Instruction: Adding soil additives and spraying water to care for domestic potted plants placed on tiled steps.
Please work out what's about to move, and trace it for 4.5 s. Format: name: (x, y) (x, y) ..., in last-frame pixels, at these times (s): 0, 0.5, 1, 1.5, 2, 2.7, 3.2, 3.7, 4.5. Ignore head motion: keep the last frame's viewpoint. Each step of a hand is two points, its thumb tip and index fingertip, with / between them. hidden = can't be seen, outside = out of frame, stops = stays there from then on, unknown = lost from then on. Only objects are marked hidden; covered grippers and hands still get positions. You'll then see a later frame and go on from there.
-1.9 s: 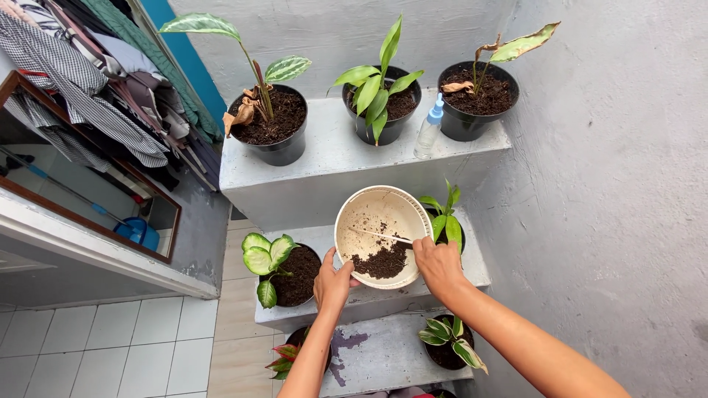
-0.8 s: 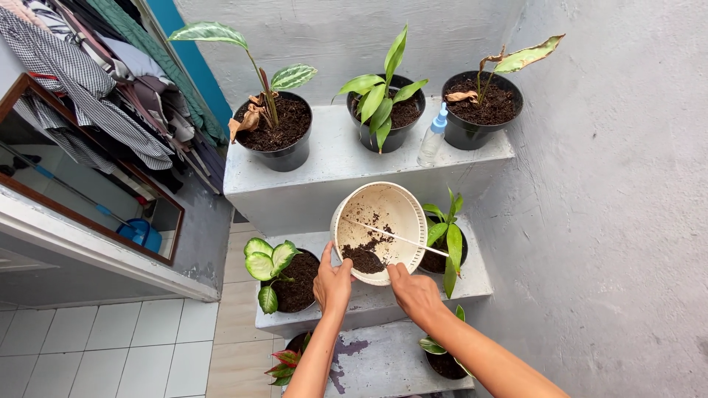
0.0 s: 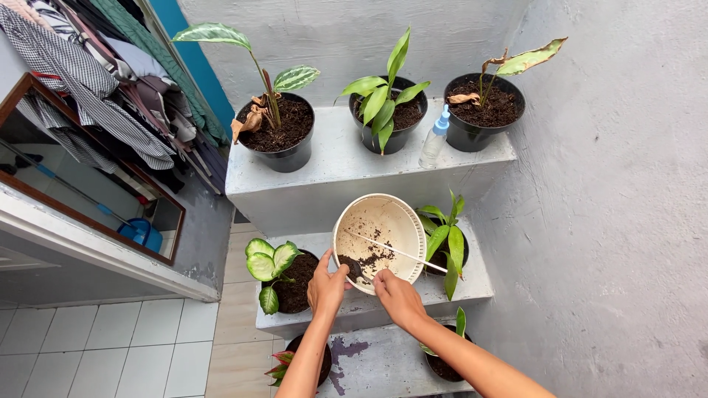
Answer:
cream plastic bowl: (379, 243) (381, 239) (376, 201) (380, 190) (380, 191) (380, 204) (389, 214) (387, 215) (383, 225)
metal spoon: (356, 272) (368, 245) (400, 156) (413, 102) (408, 99) (402, 182) (377, 235) (389, 243) (374, 254)
thin white stick: (396, 251) (386, 243) (402, 209) (408, 194) (407, 197) (399, 207) (414, 219) (403, 231) (415, 259)
left hand: (344, 267)/(330, 249) (340, 262)/(333, 246) (332, 226)/(329, 214) (339, 215)/(333, 205) (338, 216)/(334, 206) (340, 232)/(335, 219) (351, 245)/(338, 226) (354, 249)/(338, 229) (356, 256)/(335, 239)
right hand: (376, 280)/(379, 283) (395, 253)/(396, 256) (437, 167)/(432, 170) (434, 103)/(439, 106) (434, 114)/(431, 102) (435, 183)/(442, 179) (407, 244)/(401, 235) (421, 256)/(417, 246) (394, 277)/(400, 265)

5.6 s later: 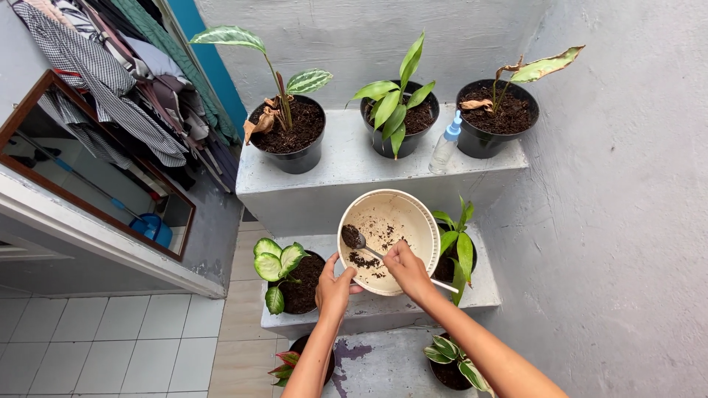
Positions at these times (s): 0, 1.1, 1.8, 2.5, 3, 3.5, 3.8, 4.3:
cream plastic bowl: (388, 241) (365, 221) (367, 219) (361, 220) (362, 227) (366, 261) (369, 273) (373, 268)
metal spoon: (362, 243) (393, 140) (418, 139) (400, 128) (408, 175) (371, 277) (387, 264) (387, 264)
thin white stick: (436, 282) (401, 249) (402, 246) (396, 246) (395, 253) (370, 284) (396, 299) (401, 291)
left hand: (353, 270)/(341, 251) (327, 253)/(318, 240) (330, 252)/(320, 238) (327, 253)/(317, 240) (327, 260)/(321, 244) (332, 288)/(326, 274) (337, 297)/(332, 284) (345, 289)/(335, 280)
right hand: (386, 259)/(392, 260) (400, 138)/(406, 140) (426, 138)/(433, 144) (403, 125)/(412, 137) (414, 171)/(429, 181) (382, 281)/(393, 273) (391, 262)/(400, 253) (439, 215)/(437, 215)

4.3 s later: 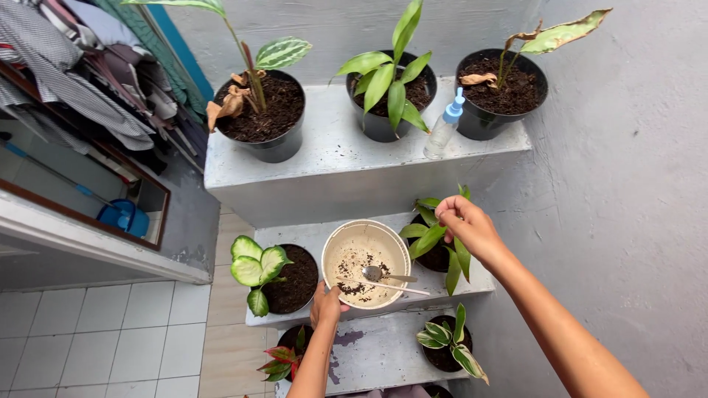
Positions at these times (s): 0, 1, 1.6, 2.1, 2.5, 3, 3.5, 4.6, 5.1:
thin white stick: (396, 287) (398, 259) stops
clear spray bottle with blue cap: (445, 126) (468, 127) (402, 220) (343, 211) (335, 191) (317, 180) (312, 180) (279, 153) (215, 115)
black pot with striped-leaf plant: (262, 115) (262, 115) (262, 115) (262, 115) (265, 127) (297, 128) (300, 128) (279, 133) (272, 133)
left hand: (337, 290)/(327, 279) (370, 249)/(345, 244) (417, 230)/(405, 213) (283, 172)/(276, 171) (253, 148)/(254, 147) (293, 151)/(286, 154) (303, 155)/(292, 154) (266, 158)/(262, 156) (237, 158)/(242, 160)
right hand: (440, 216)/(438, 215) (449, 120)/(464, 109) (392, 184)/(403, 175) (365, 151)/(364, 160) (378, 134)/(366, 178) (359, 127)/(356, 172) (352, 129)/(352, 170) (348, 92)/(351, 140) (306, 43)/(314, 100)

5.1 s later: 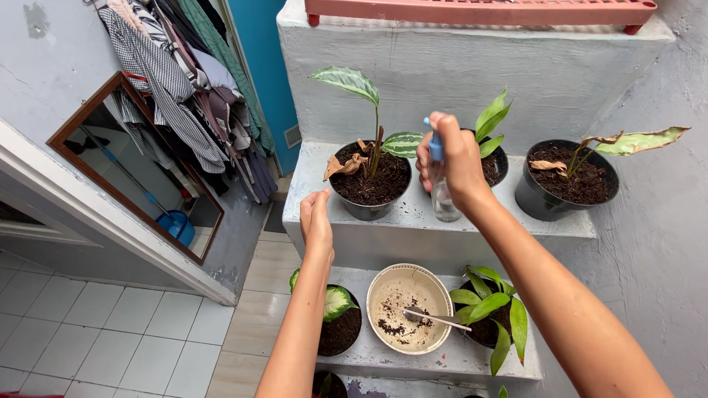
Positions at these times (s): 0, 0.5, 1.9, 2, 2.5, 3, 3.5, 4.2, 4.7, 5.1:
clear spray bottle with blue cap: (440, 177) (424, 163) (438, 243) (437, 239) (431, 243) (447, 247) (454, 244) (462, 216) (439, 225) (432, 238)
left hand: (325, 191)/(323, 193) (320, 194)/(315, 192) (339, 210)/(333, 208) (340, 211)/(334, 209) (343, 214)/(335, 211) (361, 200)/(350, 197) (356, 199)/(354, 198) (355, 196)/(357, 195) (362, 198)/(359, 201) (342, 188)/(343, 190)
right hand: (438, 115)/(427, 160) (420, 96)/(410, 146) (433, 192)/(426, 229) (431, 190)/(425, 227) (427, 193)/(419, 228) (445, 197)/(435, 231) (451, 196)/(442, 232) (459, 158)/(448, 200) (432, 173)/(425, 214) (429, 187)/(419, 224)

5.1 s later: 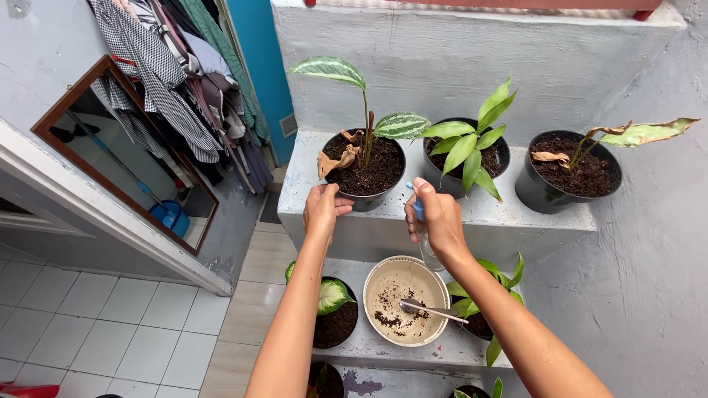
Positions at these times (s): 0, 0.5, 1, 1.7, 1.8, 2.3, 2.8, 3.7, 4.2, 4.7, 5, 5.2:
clear spray bottle with blue cap: (426, 233) (438, 236) (435, 237) (428, 241) (428, 239) (435, 236) (432, 236) (432, 209) (428, 192) (413, 222) stops
left hand: (334, 182)/(336, 183) (360, 192)/(360, 198) (364, 195)/(346, 198) (342, 192)/(332, 176) (337, 186)/(330, 176) (331, 189)/(329, 190) (330, 183)/(327, 189) (328, 189)/(326, 190) (345, 199)/(326, 194) (397, 196)/(422, 212) (401, 198)/(419, 201) (405, 193)/(425, 202)
right hand: (423, 180)/(413, 219) (437, 183)/(426, 219) (435, 185)/(425, 223) (427, 189)/(416, 226) (429, 186)/(418, 225) (435, 186)/(424, 222) (426, 185)/(418, 225) (421, 151)/(415, 196) (420, 140)/(416, 179) (425, 179)/(410, 205) (416, 179)/(407, 214) (407, 178)/(409, 218)

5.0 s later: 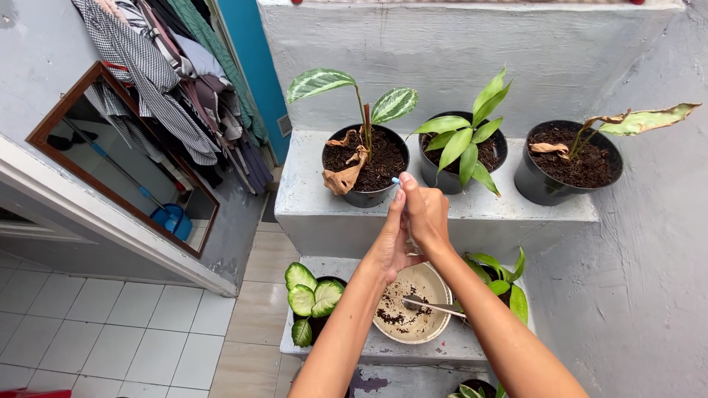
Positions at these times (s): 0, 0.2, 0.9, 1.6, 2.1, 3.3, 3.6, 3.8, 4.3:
clear spray bottle with blue cap: (407, 221) (405, 222) (420, 218) (421, 216) (426, 222) (435, 227) (426, 235) (421, 235) (417, 232)
left hand: (393, 196)/(413, 198) (397, 192)/(420, 199) (410, 183)/(423, 189) (420, 180)/(431, 184) (423, 184)/(434, 190) (437, 186)/(446, 194) (421, 196)/(430, 197) (417, 195)/(428, 199) (413, 194)/(426, 198)
right hand: (408, 176)/(401, 213) (399, 175)/(403, 217) (414, 172)/(424, 213) (419, 167)/(426, 203) (423, 175)/(431, 212) (439, 178)/(439, 214) (419, 189)/(426, 221) (416, 190)/(422, 221) (412, 189)/(416, 221)

